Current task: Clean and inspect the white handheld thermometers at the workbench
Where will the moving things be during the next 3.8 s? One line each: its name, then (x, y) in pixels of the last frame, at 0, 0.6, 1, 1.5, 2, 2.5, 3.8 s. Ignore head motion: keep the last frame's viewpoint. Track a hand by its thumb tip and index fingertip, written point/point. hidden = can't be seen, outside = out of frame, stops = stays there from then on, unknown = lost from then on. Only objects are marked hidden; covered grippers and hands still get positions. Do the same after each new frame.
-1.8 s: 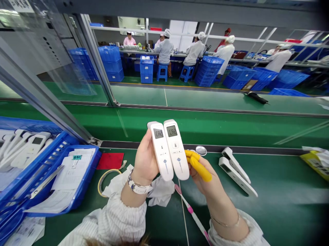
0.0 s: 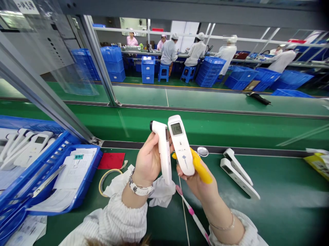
white handheld thermometer: (181, 146) (181, 148) (181, 149) (178, 150) (178, 150) (179, 151) (186, 156)
left hand: (160, 133)/(165, 128) (166, 137)/(163, 130) (168, 140)/(160, 130) (169, 138)/(163, 130) (170, 139)/(166, 131) (172, 141)/(165, 130) (164, 135)/(163, 129)
right hand: (194, 159)/(183, 151) (179, 170)/(186, 144) (182, 166)/(181, 147) (189, 154)/(177, 148) (186, 154)/(176, 148) (187, 155)/(178, 144) (186, 166)/(189, 143)

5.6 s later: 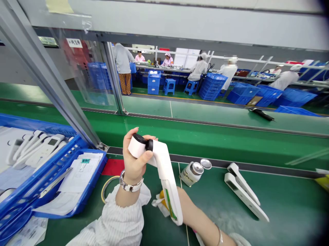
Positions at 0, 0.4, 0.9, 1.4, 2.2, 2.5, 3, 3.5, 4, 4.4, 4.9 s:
white handheld thermometer: (137, 147) (162, 156) (166, 163) (173, 169) (171, 163) (172, 162) (172, 161) (172, 160) (174, 161) (173, 161) (172, 159)
white handheld thermometer: (168, 178) (183, 192) (193, 208) (200, 213) (196, 206) (196, 205) (197, 205) (195, 204) (196, 206) (195, 206) (192, 205)
white cleaning cloth: hidden (199, 169) (191, 200) (208, 188) (202, 166) (203, 168) (218, 174) (209, 187) (209, 200) (209, 210) (208, 203)
left hand: (154, 151)/(138, 131) (179, 169)/(167, 141) (185, 180)/(170, 146) (188, 194)/(177, 150) (186, 184)/(174, 146) (187, 184)/(176, 146) (188, 182)/(176, 146) (188, 180)/(176, 144) (191, 182)/(179, 146) (188, 181)/(176, 144) (186, 178)/(173, 141)

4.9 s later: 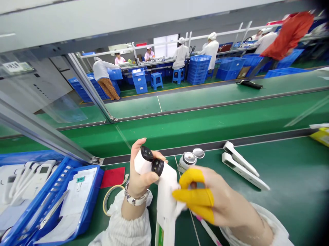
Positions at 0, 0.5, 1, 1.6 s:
white handheld thermometer: (143, 161) (139, 156) (138, 155) (155, 161)
white handheld thermometer: (166, 204) (162, 198) (154, 197) (177, 200)
white cleaning cloth: (179, 198) (182, 235) (187, 228) (183, 174)
left hand: (158, 177)/(145, 141) (151, 165)/(140, 138) (145, 164)/(139, 137) (173, 171)/(156, 139)
right hand: (187, 200)/(174, 201) (200, 241)/outside (197, 224)/(188, 236) (186, 181)/(173, 182)

